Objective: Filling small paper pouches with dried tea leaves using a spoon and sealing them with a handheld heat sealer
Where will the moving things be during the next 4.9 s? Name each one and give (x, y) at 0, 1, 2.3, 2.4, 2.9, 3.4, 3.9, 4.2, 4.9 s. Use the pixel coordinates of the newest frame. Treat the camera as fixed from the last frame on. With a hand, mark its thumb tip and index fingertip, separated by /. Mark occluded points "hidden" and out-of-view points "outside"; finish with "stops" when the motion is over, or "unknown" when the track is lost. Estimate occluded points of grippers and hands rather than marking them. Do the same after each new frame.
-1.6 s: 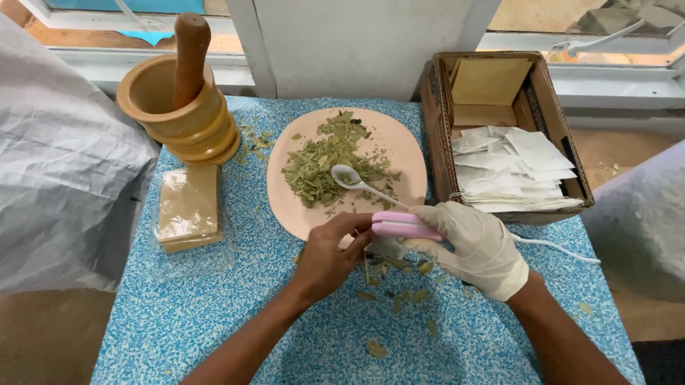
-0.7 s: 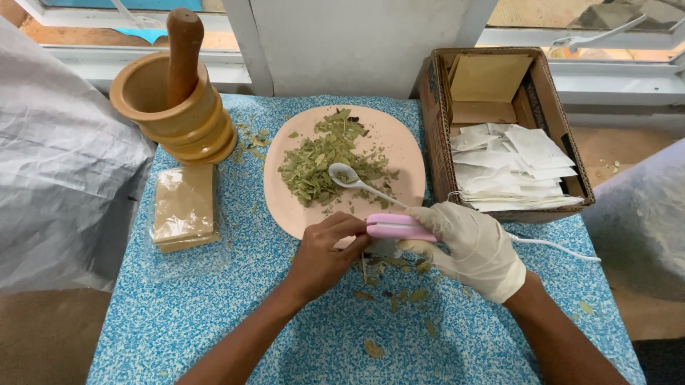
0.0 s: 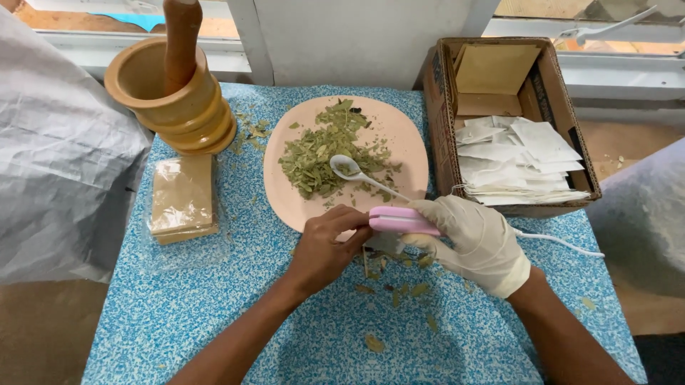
pink handheld heat sealer: (410, 221) (419, 220) (419, 220) (420, 220) (428, 220) (429, 219) (420, 221) (422, 219) (555, 251)
filled white tea bag: (383, 242) (383, 237) (379, 238) (379, 238) (379, 238) (383, 237) (382, 241) (383, 239) (381, 220)
left hand: (372, 228)/(378, 221) (375, 228)/(378, 223) (374, 225)/(378, 219) (375, 226)/(378, 221) (371, 226)/(376, 222) (372, 229)/(376, 223) (374, 231)/(379, 226) (372, 229)/(379, 225) (365, 222)/(370, 208)
right hand: (412, 232)/(415, 202) (412, 232)/(419, 203) (412, 239)/(411, 208) (412, 240)/(411, 209) (407, 234)/(407, 205) (409, 233)/(412, 204) (408, 235)/(413, 207) (409, 236)/(414, 206) (513, 261)/(512, 190)

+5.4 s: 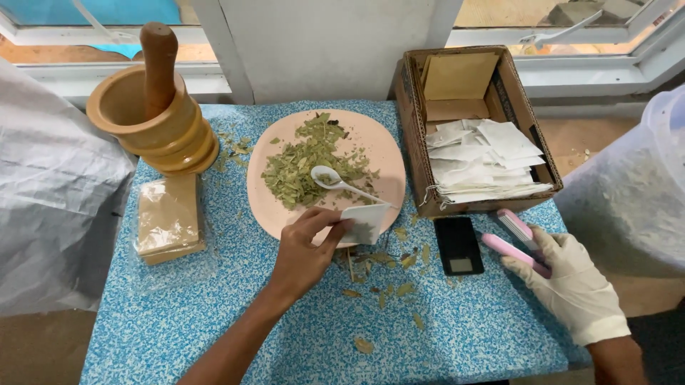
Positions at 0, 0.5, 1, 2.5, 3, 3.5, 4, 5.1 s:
filled white tea bag: (362, 225) (362, 226) (364, 226) (363, 218) (350, 218) (283, 185) (197, 185) (179, 181)
left hand: (347, 227)/(349, 214) (347, 228)/(351, 216) (347, 228)/(349, 215) (352, 223)/(348, 196) (355, 233)/(357, 224) (289, 194)/(290, 192) (202, 189)/(200, 189) (185, 187)/(183, 188)
right hand: (514, 265)/(526, 224) (505, 279)/(546, 224) (471, 261)/(492, 229) (350, 234)/(359, 197) (343, 228)/(351, 220) (335, 228)/(350, 205) (216, 262)/(230, 275) (212, 244)/(200, 218)

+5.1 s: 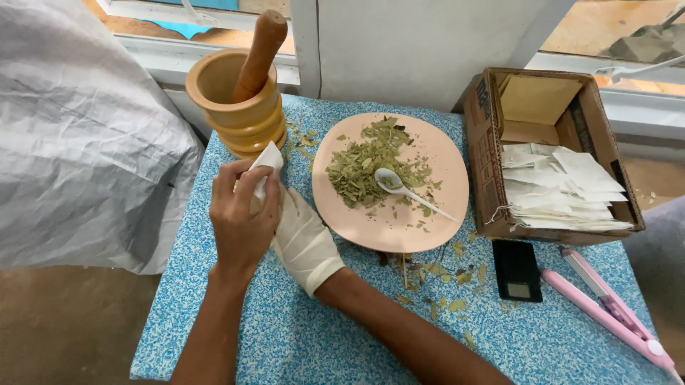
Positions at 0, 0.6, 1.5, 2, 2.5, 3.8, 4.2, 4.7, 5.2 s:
filled white tea bag: (267, 165) (270, 168) (288, 172) (295, 174) (426, 197) (414, 215) (413, 219) (416, 221) (416, 224)
brown paper pouch: hidden hidden hidden (316, 267) (420, 262) (403, 256) (410, 250) (415, 246) (425, 254)
plastic pack of brown pouches: hidden (280, 229) (259, 223) (259, 217) (270, 219) stops
left hand: (270, 171)/(270, 172) (275, 172)/(273, 172) (292, 179)/(291, 179) (298, 183)/(296, 183) (430, 216)/(425, 215) (414, 230)/(407, 229) (412, 236)/(409, 233) (416, 236)/(412, 233) (425, 243)/(421, 241)
right hand: (270, 230)/(265, 203) (300, 237)/(313, 244) (299, 226)/(299, 232) (341, 263)/(323, 272) (432, 225)/(428, 211) (419, 233)/(416, 225) (430, 231)/(423, 228) (425, 244)/(415, 230) (425, 245)/(410, 234)

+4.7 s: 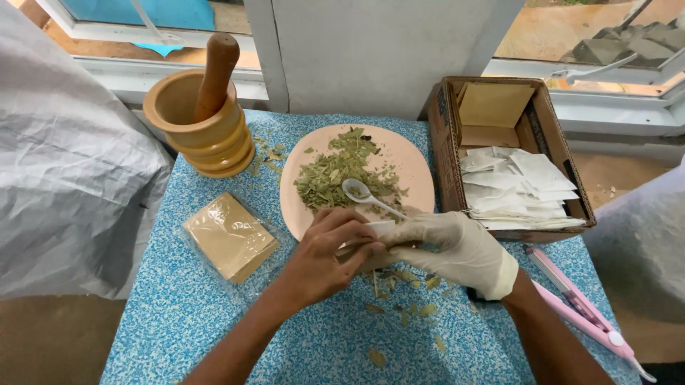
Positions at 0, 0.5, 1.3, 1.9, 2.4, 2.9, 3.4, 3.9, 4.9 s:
filled white tea bag: (376, 230) (377, 233) (365, 218) (355, 234) (346, 248) (347, 245) (348, 248) (312, 177) (342, 191)
brown paper pouch: (375, 256) (385, 262) (371, 204) (364, 199) (357, 210) (334, 196) (337, 202) (386, 184) (371, 211)
left hand: (377, 245)/(373, 242) (385, 252)/(382, 250) (386, 238)/(364, 229) (377, 235)/(367, 239) (364, 224)/(361, 227) (363, 226)/(361, 229) (366, 229)/(363, 234) (341, 197)/(317, 184) (332, 202)/(336, 204)
right hand: (382, 253)/(371, 240) (385, 253)/(369, 244) (388, 236)/(390, 220) (382, 226)/(383, 219) (379, 235)/(367, 218) (360, 229)/(368, 202) (363, 238)/(358, 217) (405, 211)/(417, 201) (403, 224)/(407, 208)

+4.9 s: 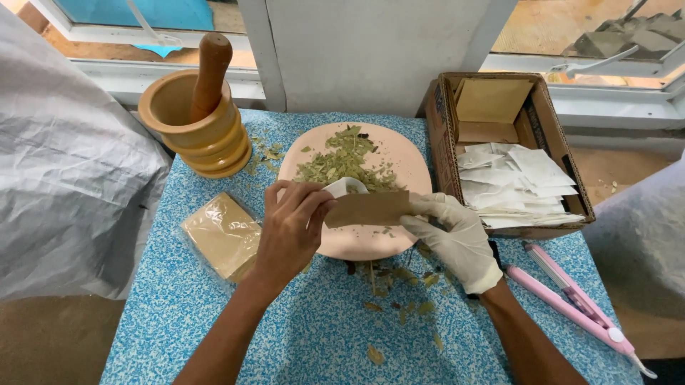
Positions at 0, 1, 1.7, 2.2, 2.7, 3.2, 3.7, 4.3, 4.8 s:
brown paper pouch: (368, 209) (385, 198) (384, 205) (386, 201) (389, 205) (388, 212) (382, 219) (399, 204) (398, 212)
left hand: (329, 200)/(333, 202) (333, 201)/(337, 201) (330, 201)/(337, 199) (331, 200)/(336, 197) (333, 204)/(338, 201) (336, 204)/(338, 200) (335, 200)/(336, 198) (343, 210)/(344, 208) (344, 211)/(345, 210)
right hand: (401, 221)/(405, 205) (410, 205)/(417, 191) (408, 218)/(403, 202) (408, 212)/(407, 195) (408, 213)/(409, 197) (407, 214)/(398, 202) (405, 223)/(399, 214) (412, 208)/(403, 194) (414, 223)/(398, 211)

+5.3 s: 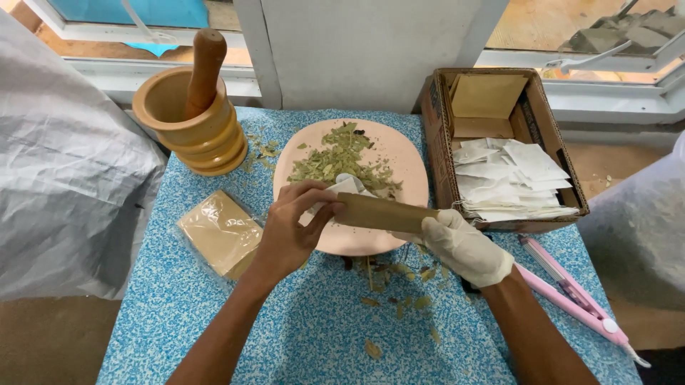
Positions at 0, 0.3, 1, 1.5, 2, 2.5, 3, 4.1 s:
filled white tea bag: (342, 189) (342, 187) (338, 185) (335, 182) (379, 207) (377, 210) (362, 194) (415, 188)
brown paper pouch: (384, 214) (382, 215) (380, 219) (377, 226) (377, 248) (371, 245) (358, 231) (351, 221)
left hand: (337, 206)/(338, 200) (333, 204)/(335, 202) (332, 196)/(333, 197) (335, 196)/(334, 191) (390, 289)/(377, 213) (386, 274)/(375, 215) (380, 261)/(357, 203) (371, 246)/(347, 197)
right hand: (439, 214)/(405, 199) (448, 204)/(389, 211) (438, 210)/(374, 214) (427, 215)/(369, 225) (410, 237)/(372, 246) (410, 230)/(352, 234) (453, 219)/(369, 215) (427, 195)/(435, 191)

